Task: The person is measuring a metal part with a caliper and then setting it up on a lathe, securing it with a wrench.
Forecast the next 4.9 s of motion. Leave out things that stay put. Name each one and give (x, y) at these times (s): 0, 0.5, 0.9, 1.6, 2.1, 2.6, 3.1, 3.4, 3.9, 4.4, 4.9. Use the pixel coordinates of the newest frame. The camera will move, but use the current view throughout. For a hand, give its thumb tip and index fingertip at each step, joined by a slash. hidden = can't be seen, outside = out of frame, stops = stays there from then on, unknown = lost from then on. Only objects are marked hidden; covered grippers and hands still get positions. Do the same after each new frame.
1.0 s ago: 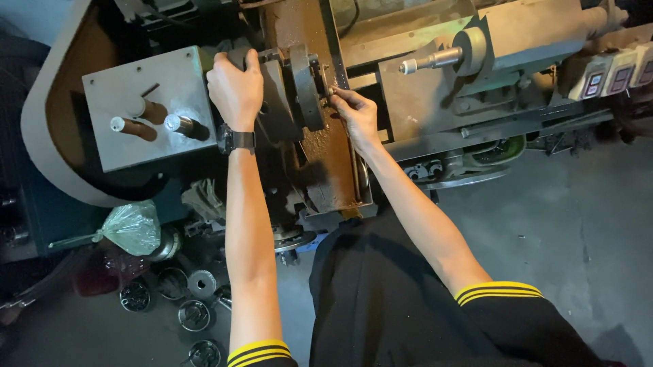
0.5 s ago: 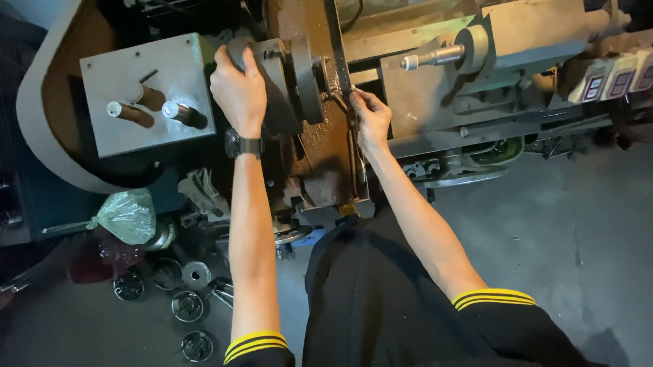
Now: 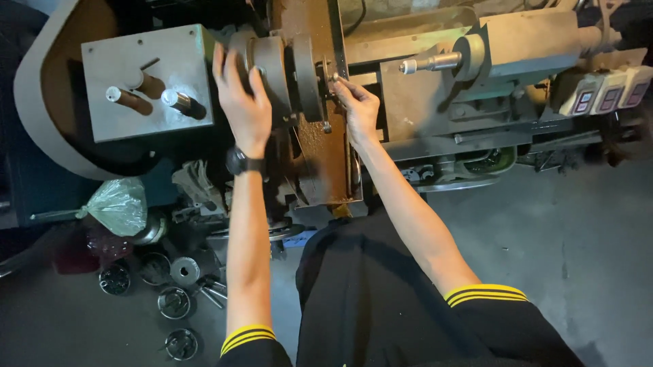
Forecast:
small steel handwheel: (281, 232) (281, 232) (281, 232) (281, 232) (281, 232) (281, 232) (270, 251) (268, 246) (273, 243) (275, 240) (272, 246)
large spoked handwheel: (454, 183) (454, 183) (454, 183) (454, 183) (454, 183) (454, 183) (456, 200) (457, 214) (457, 195) (453, 200) (455, 192)
grinding spindle carriage: (525, 46) (525, 46) (525, 46) (525, 46) (525, 46) (525, 46) (511, 98) (493, 116) (473, 104) (438, 116) (421, 113)
left hand: (253, 70)/(231, 51) (250, 61)/(228, 52) (254, 78)/(228, 65) (253, 57)/(229, 44) (254, 72)/(230, 59) (255, 153)/(235, 144) (282, 256)/(277, 262) (282, 237)/(278, 242) (266, 265)/(265, 264) (272, 260)/(270, 264) (264, 259)/(263, 261)
right hand: (338, 88)/(339, 79) (333, 99)/(334, 92) (338, 102)/(340, 96) (339, 98)/(341, 88) (336, 99)/(336, 92) (367, 151)/(374, 136) (446, 215)/(469, 208) (501, 227)/(515, 224) (465, 215)/(470, 214) (412, 201)/(415, 208) (491, 210)/(498, 208)

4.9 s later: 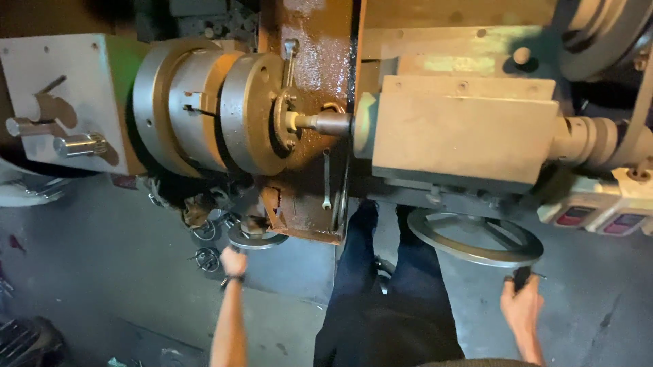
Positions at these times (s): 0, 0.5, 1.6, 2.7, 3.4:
round steel lathe chuck: (209, 109) (209, 109) (233, 95) (199, 128) (226, 110)
small steel handwheel: (256, 236) (258, 235) (221, 283) stops
large spoked handwheel: (475, 238) (476, 237) (443, 278) stops
grinding spindle carriage: (464, 131) (455, 127) (447, 120) stops
long thin metal tool: (338, 204) (338, 204) (349, 185) (356, 223) (462, 95)
metal connecting rod: (286, 110) (286, 110) (292, 101) (268, 126) (293, 114)
left hand: (244, 248)/(244, 249) (250, 245)/(250, 245) (167, 62)/(149, 55) (157, 179)/(144, 157) (200, 167)/(166, 160)
right hand: (509, 279)/(520, 278) (469, 284)/(475, 281) (333, 204)/(332, 200) (346, 225)/(347, 226) (408, 118)/(407, 107)

